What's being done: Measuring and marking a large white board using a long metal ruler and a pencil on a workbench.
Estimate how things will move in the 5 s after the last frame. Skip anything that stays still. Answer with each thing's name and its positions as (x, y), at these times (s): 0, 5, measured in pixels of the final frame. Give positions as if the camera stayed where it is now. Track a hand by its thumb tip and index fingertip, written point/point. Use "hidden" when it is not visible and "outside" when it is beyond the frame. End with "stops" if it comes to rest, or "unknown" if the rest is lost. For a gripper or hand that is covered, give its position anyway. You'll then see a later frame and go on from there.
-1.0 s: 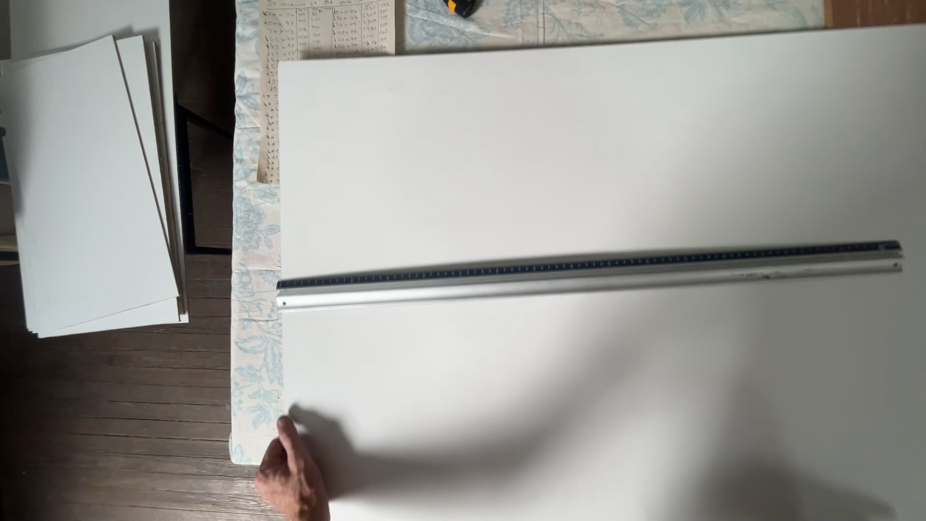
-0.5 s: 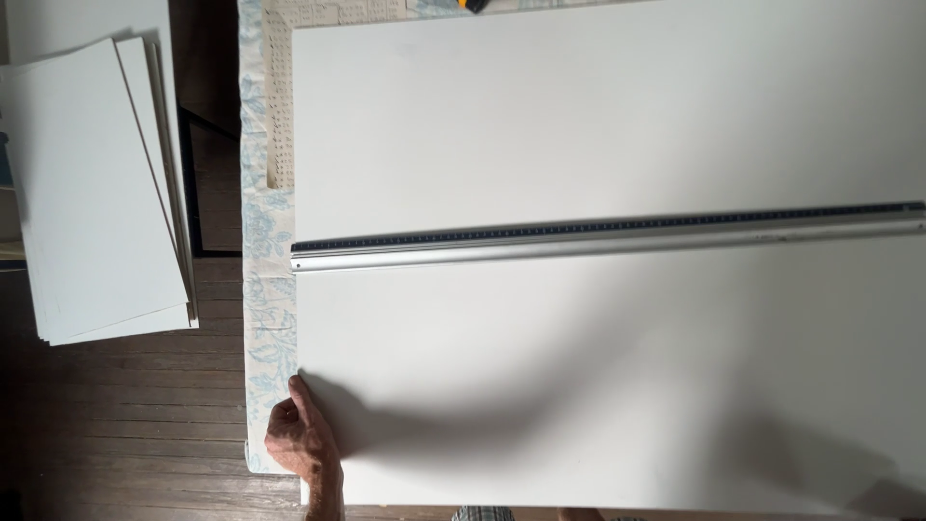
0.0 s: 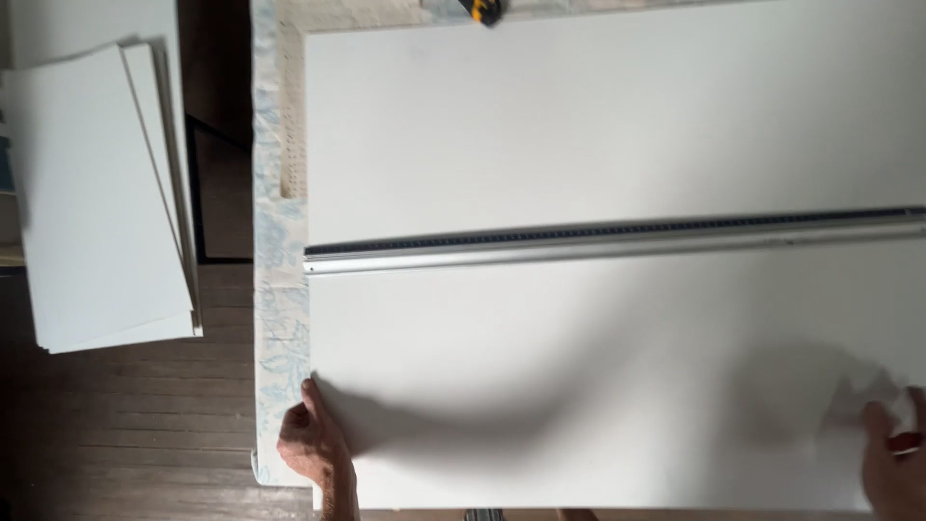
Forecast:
large white board: (658, 260) (551, 312)
long metal ruler: (622, 242) (369, 469)
left hand: (306, 383)/(325, 410) (430, 464)/(427, 449)

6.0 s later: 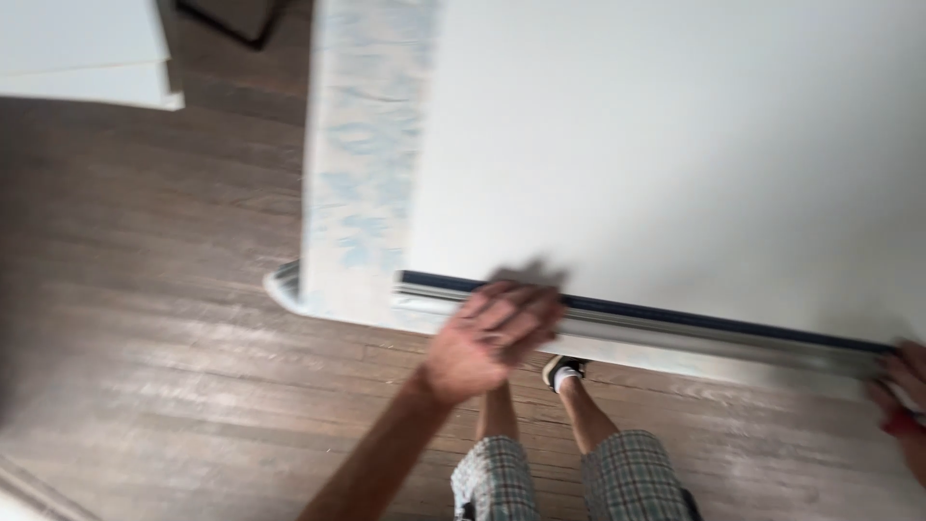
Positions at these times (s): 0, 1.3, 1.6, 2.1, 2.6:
long metal ruler: (680, 333) (789, 344) (787, 345) (773, 347) (776, 346)
blue pencil with red end: (906, 415) (916, 398) outside (870, 342) (861, 340)
left hand: (557, 331)/(569, 307) (709, 348)/(755, 339) (723, 346)/(764, 340) (740, 349)/(767, 342) (751, 352)/(771, 340)
right hand: (875, 390)/(882, 361) (852, 373)/(884, 356) outside/(894, 364) (820, 344)/(831, 341) (813, 331)/(825, 330)

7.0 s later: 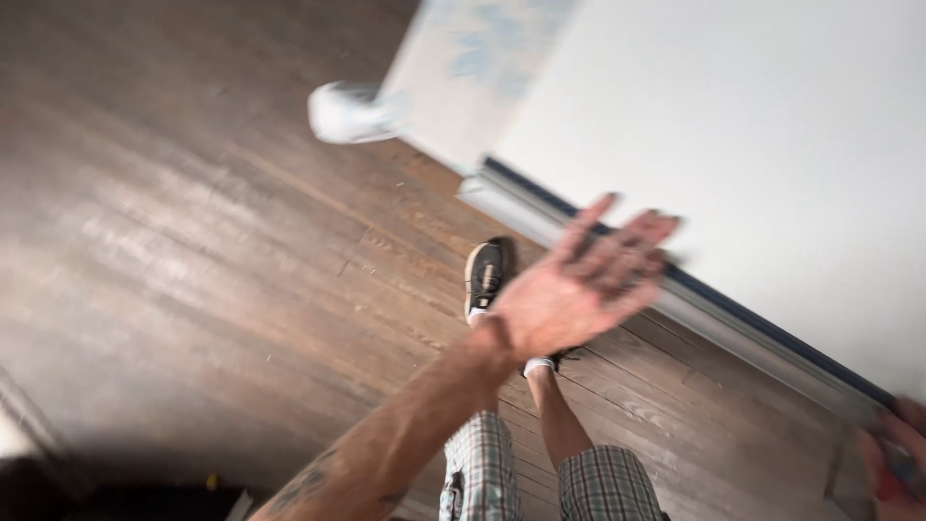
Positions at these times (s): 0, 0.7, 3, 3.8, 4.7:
long metal ruler: (731, 330) (794, 363) (733, 328) (776, 368) (760, 359)
blue pencil with red end: (897, 460) (894, 462) (912, 473) (902, 407) (895, 405)
left hand: (631, 271)/(689, 256) (627, 286)/(672, 251) (622, 290)/(669, 255) (623, 297)/(645, 253) (623, 299)/(633, 250)
right hand: (861, 449)/(881, 416) (860, 435)/(877, 421) (880, 440)/(886, 407) (849, 393)/(873, 387) (848, 385)/(867, 386)

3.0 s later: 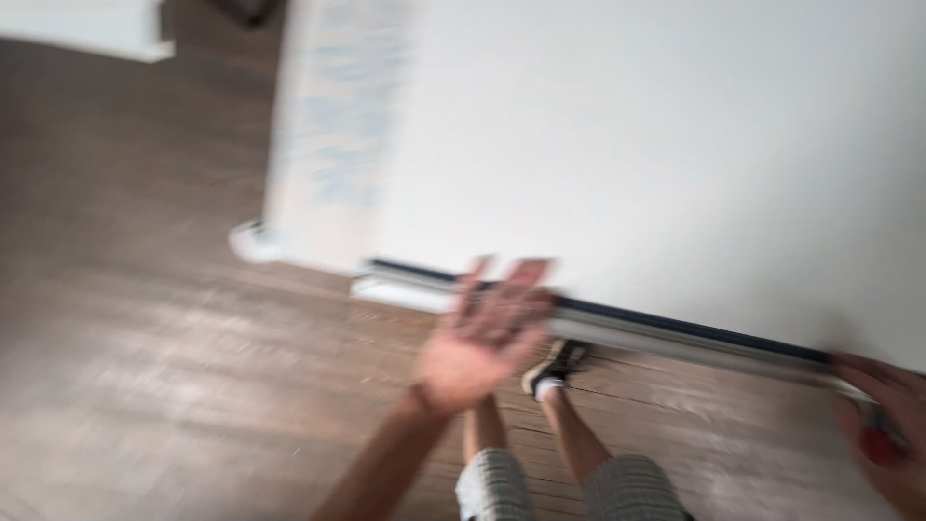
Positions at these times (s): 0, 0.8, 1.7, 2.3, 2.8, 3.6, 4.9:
long metal ruler: (658, 331) (723, 352) (705, 348) (699, 347) (696, 346) (698, 345) (814, 396)
blue pencil with red end: (872, 424) (843, 362) (836, 361) (832, 362) (832, 360) (829, 359) (909, 405)
left hand: (544, 326)/(560, 292) (547, 333)/(549, 290) (547, 334)/(541, 289) stops
right hand: (837, 398)/(831, 365) (792, 360)/(808, 351) (789, 353)/(802, 351) (783, 349)/(798, 348) (781, 350)/(797, 347) (779, 349)/(793, 345) (890, 404)/(863, 406)

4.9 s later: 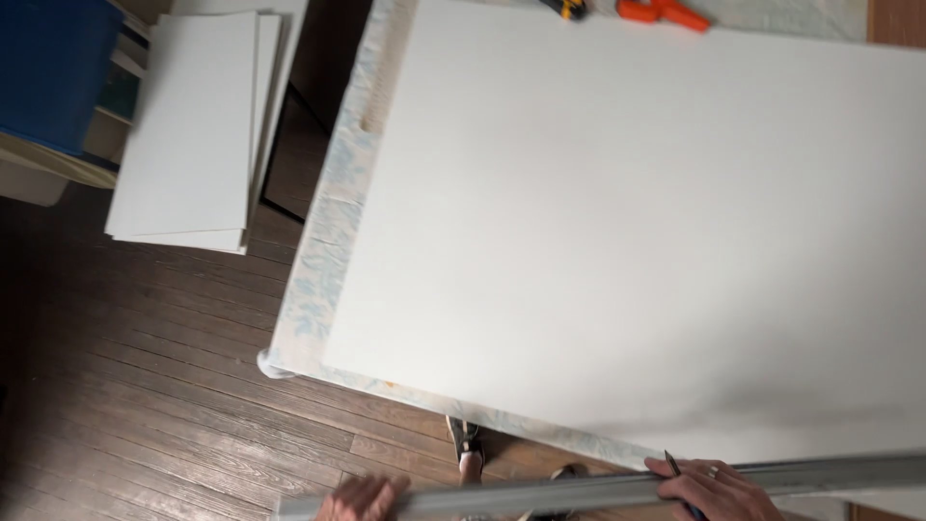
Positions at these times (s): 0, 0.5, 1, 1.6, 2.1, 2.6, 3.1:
long metal ruler: (622, 489) (432, 144) outside (583, 147) (598, 184) (554, 164) (425, 183)
blue pencil with red end: (686, 495) (561, 194) (546, 279) (566, 371) outside (604, 415) (597, 325)
right hand: (672, 494)/(658, 498) (533, 199)/(525, 185) (525, 295)/(518, 273) (545, 358)/(549, 323) (589, 514)/(582, 499) unknown

